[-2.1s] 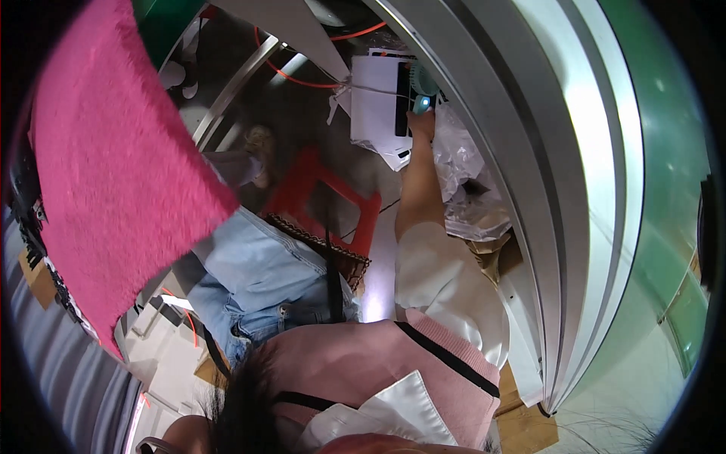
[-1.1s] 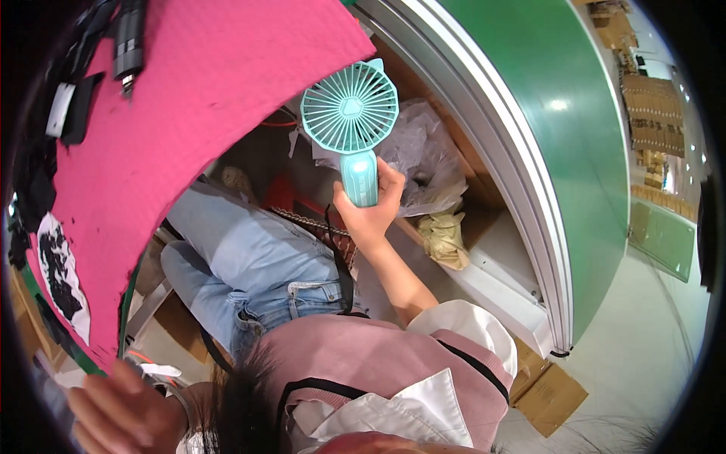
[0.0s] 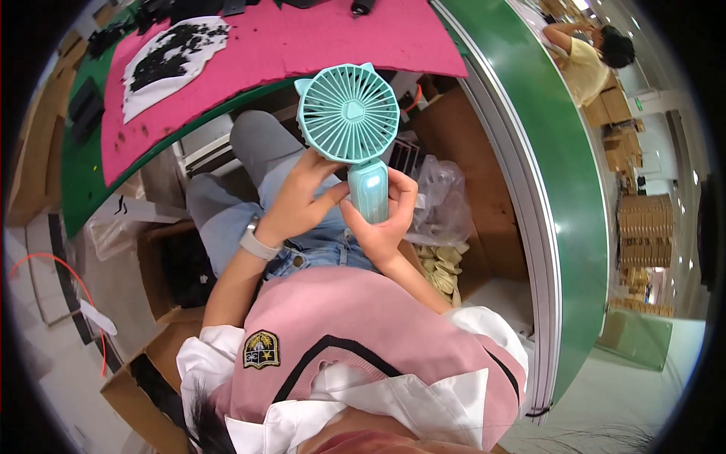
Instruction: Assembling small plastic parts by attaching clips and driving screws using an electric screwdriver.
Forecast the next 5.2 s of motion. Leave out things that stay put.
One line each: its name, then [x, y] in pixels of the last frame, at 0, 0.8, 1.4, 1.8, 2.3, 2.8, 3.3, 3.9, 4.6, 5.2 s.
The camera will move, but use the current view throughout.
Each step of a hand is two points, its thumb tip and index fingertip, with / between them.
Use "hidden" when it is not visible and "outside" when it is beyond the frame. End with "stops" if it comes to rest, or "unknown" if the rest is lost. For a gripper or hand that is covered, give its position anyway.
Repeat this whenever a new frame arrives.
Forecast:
teal handheld fan: [354, 132] [312, 143] [335, 121] [336, 130] [316, 138] stops
white charging cable: hidden hidden [285, 185] [269, 200] [244, 192] [241, 195] stops
left hand: [345, 189]/[352, 161] [307, 173]/[313, 168] [286, 158]/[318, 149] [289, 160]/[311, 148] [286, 165]/[282, 144] [288, 165]/[277, 141] stops
right hand: [343, 202]/[384, 169] [324, 206]/[350, 163] [337, 178]/[378, 135] [345, 194]/[384, 148] [344, 204]/[365, 158] [340, 203]/[363, 158] [335, 206]/[362, 165] stops

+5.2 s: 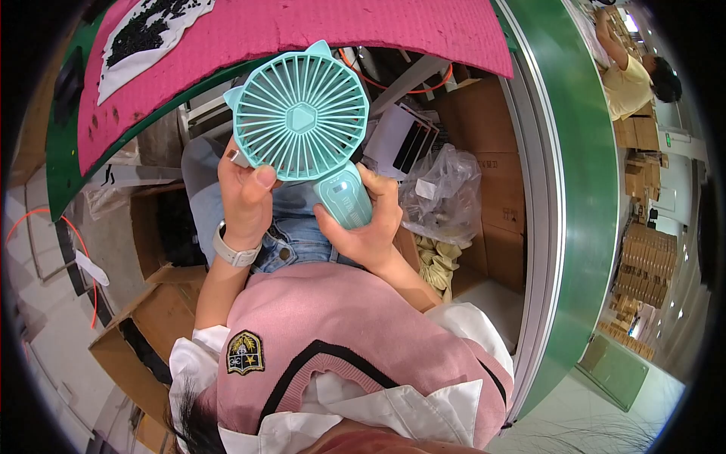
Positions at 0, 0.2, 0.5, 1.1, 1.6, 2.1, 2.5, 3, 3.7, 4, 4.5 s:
teal handheld fan: [310, 133] [309, 134] [309, 134] [311, 135] [309, 136] [313, 137] [311, 137] [312, 137] [311, 135] [311, 129] [343, 74]
white charging cable: [238, 158] [238, 159] [238, 159] [238, 160] [235, 162] [236, 163] [234, 165] [232, 165] [232, 162] [233, 154] [246, 65]
left hand: [266, 164]/[266, 123] [265, 164]/[266, 125] [265, 163]/[267, 124] [265, 167]/[266, 126] [263, 168]/[264, 127] [266, 173]/[267, 126] [264, 175]/[267, 126] [265, 173]/[269, 127] [262, 171]/[266, 126] [261, 159]/[269, 118] [292, 47]/[308, 57]
right hand: [320, 208]/[358, 167] [322, 207]/[358, 166] [322, 207]/[359, 167] [319, 208]/[359, 168] [314, 209]/[357, 168] [313, 204]/[359, 172] [313, 204]/[358, 174] [307, 206]/[353, 174] [305, 203]/[350, 167] [298, 203]/[339, 156] [346, 147]/[361, 113]

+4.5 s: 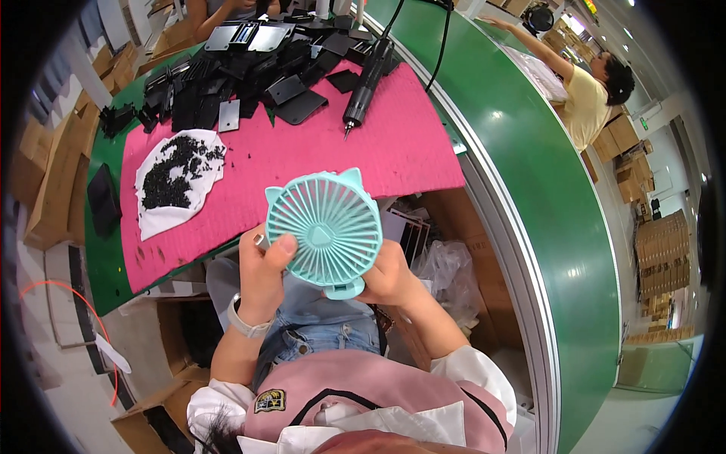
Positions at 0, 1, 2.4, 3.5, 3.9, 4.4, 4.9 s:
teal handheld fan: [326, 236] [432, 71] [357, 26] [352, 37] [355, 47] [352, 41] [360, 39]
white charging cable: [261, 242] [281, 241] [276, 248] [284, 253] [292, 253] [296, 257] [302, 262]
left hand: [288, 234]/[300, 227] [314, 230]/[317, 234] [308, 235]/[312, 242] [316, 240]/[319, 247] [324, 242]/[327, 250] [326, 247]/[329, 255] [331, 254]/[334, 260]
right hand: [339, 282]/[343, 260] [415, 113]/[421, 97] [343, 73]/[351, 61] [363, 73]/[370, 63] [363, 80]/[377, 70] [363, 58]/[378, 34] [377, 47]/[385, 42]

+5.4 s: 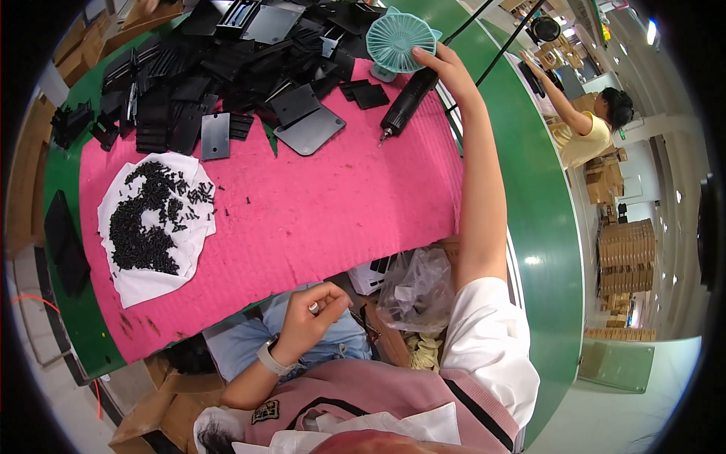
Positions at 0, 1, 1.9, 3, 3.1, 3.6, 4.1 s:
teal handheld fan: [399, 45] [395, 61] stops
white charging cable: [314, 308] [313, 305] [312, 314] [329, 333] [345, 320] [365, 255] hidden
black electric screwdriver: [411, 98] [411, 98] [456, 125] [433, 122] stops
left hand: [346, 302]/[348, 306] [341, 300]/[344, 305] [336, 306]/[341, 315] [351, 352]/[357, 307] [361, 332]/[358, 307] [338, 338]/[338, 330] outside
right hand: [413, 50]/[414, 54] [430, 68]/[461, 47] [451, 122]/[478, 108] [321, 334]/[323, 312] [344, 323]/[343, 312] [394, 248]/[391, 244] [400, 247]/[398, 250]

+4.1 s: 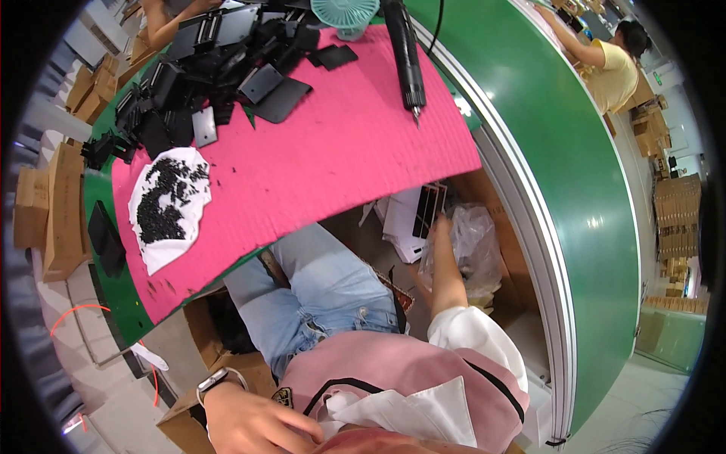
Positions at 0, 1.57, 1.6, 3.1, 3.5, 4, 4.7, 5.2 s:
teal handheld fan: [345, 14] [345, 14] [345, 14] [345, 14] [345, 14] [345, 14] [361, 7] outside
white charging cable: hidden hidden hidden hidden [402, 257] [283, 228] [230, 188] [228, 179]
left hand: outside [151, 376]/[160, 352] [164, 348]/[177, 306] [221, 262]/[196, 258] [232, 255]/[214, 240] [278, 282]/[286, 268] [193, 140]/[223, 144] [202, 120]/[217, 116]
right hand: [438, 209]/[437, 213] [414, 298]/[403, 298] [395, 279]/[386, 275] [357, 236]/[358, 239] [404, 240]/[399, 248] [280, 246]/[275, 246] outside outside

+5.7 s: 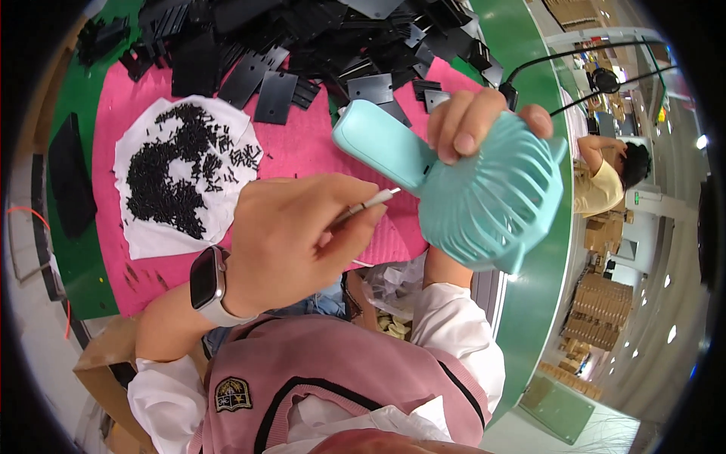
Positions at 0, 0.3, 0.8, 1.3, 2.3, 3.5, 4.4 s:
teal handheld fan: [471, 187] [438, 230] [459, 263] [406, 272] [385, 282] [435, 237] [327, 92]
white charging cable: [357, 210] [377, 207] [351, 231] [355, 229] [352, 223] [327, 225] [327, 225]
left hand: [362, 207]/[366, 187] [361, 215]/[374, 199] [369, 227]/[372, 221] [370, 226]/[356, 229] [361, 223]/[349, 229] [318, 143]/[317, 155] [282, 147]/[307, 135]
right hand: [527, 173]/[541, 111] [514, 215]/[519, 180] [540, 286]/[541, 304] [495, 322]/[434, 317] [435, 305]/[415, 309] [491, 221]/[524, 154] [413, 53]/[413, 30]

